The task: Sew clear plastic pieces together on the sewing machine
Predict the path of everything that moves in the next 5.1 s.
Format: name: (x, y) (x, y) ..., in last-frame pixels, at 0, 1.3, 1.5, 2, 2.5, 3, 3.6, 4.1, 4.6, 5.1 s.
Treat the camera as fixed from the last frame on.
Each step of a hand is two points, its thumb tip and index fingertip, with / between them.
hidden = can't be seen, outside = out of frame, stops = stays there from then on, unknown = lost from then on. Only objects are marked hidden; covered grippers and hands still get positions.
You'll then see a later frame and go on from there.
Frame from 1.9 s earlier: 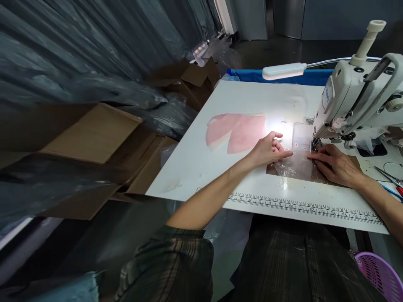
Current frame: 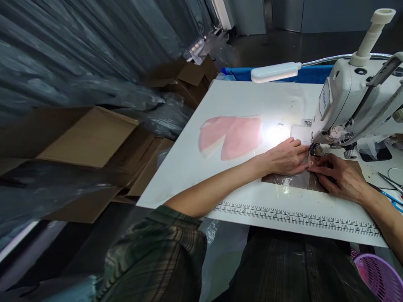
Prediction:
clear plastic piece: (301, 170) (301, 171) (303, 172) (302, 172) (302, 171) (303, 167) (303, 161) (304, 154) (305, 154) (305, 160)
left hand: (309, 164)/(306, 157) (307, 164)/(308, 154) (306, 163)/(311, 152) (304, 164)/(312, 152) (305, 164)/(310, 151) (306, 167)/(305, 164) (307, 164)/(308, 156) (307, 158)/(307, 149) (305, 173)/(306, 173) (303, 173)/(306, 174)
right hand: (318, 174)/(306, 170) (318, 171)/(307, 166) (318, 171)/(308, 167) (318, 171)/(307, 166) (318, 171)/(307, 167) (318, 171)/(308, 166) (318, 171)/(307, 164) (319, 169)/(309, 159) (328, 161)/(317, 161) (323, 167)/(309, 160)

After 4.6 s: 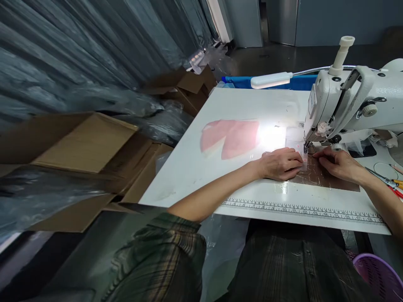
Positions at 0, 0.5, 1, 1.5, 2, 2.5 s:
clear plastic piece: (298, 153) (299, 158) (298, 153) (296, 146) (295, 141) (293, 137)
left hand: (299, 169)/(300, 170) (297, 169)/(300, 170) (296, 173)/(297, 172) (296, 169)/(301, 163) (297, 167)/(301, 157) (299, 166)/(301, 150)
right hand: (319, 158)/(310, 159) (315, 163)/(303, 158) (313, 164)/(303, 160) (313, 164)/(302, 160) (313, 163)/(305, 156) (321, 144)/(323, 158)

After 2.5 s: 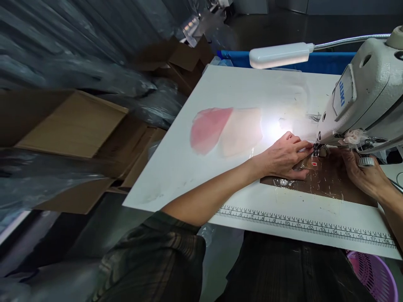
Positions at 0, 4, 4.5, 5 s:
pink film sheet: (209, 128) (202, 129) (199, 131) (156, 164)
left hand: (308, 171)/(311, 151) (203, 113)/(203, 111) (213, 119)/(212, 111) (179, 129)/(192, 134)

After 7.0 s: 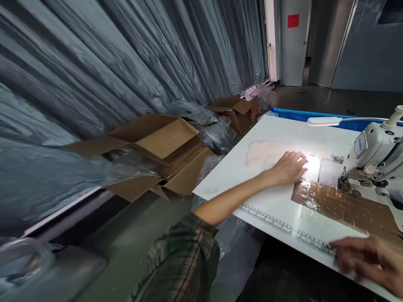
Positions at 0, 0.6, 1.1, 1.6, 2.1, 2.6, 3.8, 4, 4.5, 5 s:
clear plastic piece: hidden hidden hidden (276, 159) (295, 167) (333, 206) (339, 197) (338, 199) (339, 195) (335, 199)
left hand: (305, 170)/(306, 166) (318, 141)/(321, 141) (308, 143)/(307, 141) (276, 167)/(274, 162) (293, 175)/(293, 179) (338, 212)/(354, 199) (327, 170)/(318, 173) (326, 172)/(318, 175) (332, 169)/(333, 172) (334, 184)/(326, 187)

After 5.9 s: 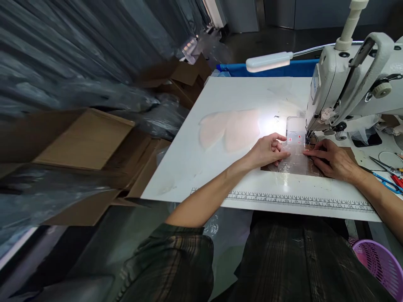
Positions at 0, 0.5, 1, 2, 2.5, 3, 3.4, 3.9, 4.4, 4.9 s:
clear plastic piece: (295, 157) (295, 157) (296, 157) (298, 159) (298, 159) (299, 159) (299, 158) (299, 155) (299, 147) (299, 144)
left hand: (290, 154)/(287, 143) (291, 158)/(289, 145) (290, 157)/(289, 145) (302, 148)/(301, 141) (301, 149)/(305, 143) (302, 149)/(305, 142) (304, 151)/(301, 154) (300, 158)/(302, 154) (302, 150)/(303, 143) (297, 142)/(298, 133)
right hand: (313, 158)/(302, 154) (315, 159)/(304, 156) (317, 165)/(304, 166) (315, 158)/(303, 154) (315, 158)/(303, 155) (315, 157)/(303, 155) (315, 158)/(303, 155) (316, 159)/(303, 154) (314, 159)/(303, 151) (326, 148)/(316, 146)

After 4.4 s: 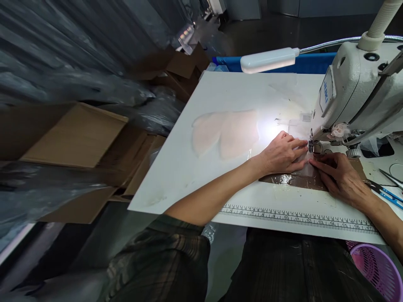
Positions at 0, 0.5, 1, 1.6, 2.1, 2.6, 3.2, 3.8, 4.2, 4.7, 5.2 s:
clear plastic piece: (303, 155) (303, 153) (304, 153) (305, 154) (303, 150) (301, 143) (301, 136) (298, 133) (298, 133) (297, 124) (285, 107)
left hand: (306, 160)/(307, 150) (301, 152)/(302, 141) (304, 166)/(304, 167) (308, 165)/(307, 167) (304, 167)/(303, 170) (300, 170)/(306, 165) (302, 168)/(305, 156) (304, 167)/(306, 151) (305, 164)/(305, 148) (307, 114)/(300, 116) (291, 97)/(295, 96)
right hand: (319, 171)/(307, 161) (333, 159)/(321, 156) (331, 157)/(324, 160) (327, 161)/(313, 156) (322, 166)/(310, 158) (318, 165)/(310, 153) (320, 165)/(311, 156) (332, 152)/(329, 161) (326, 154)/(326, 152) (331, 153)/(330, 158) (330, 155)/(328, 154)

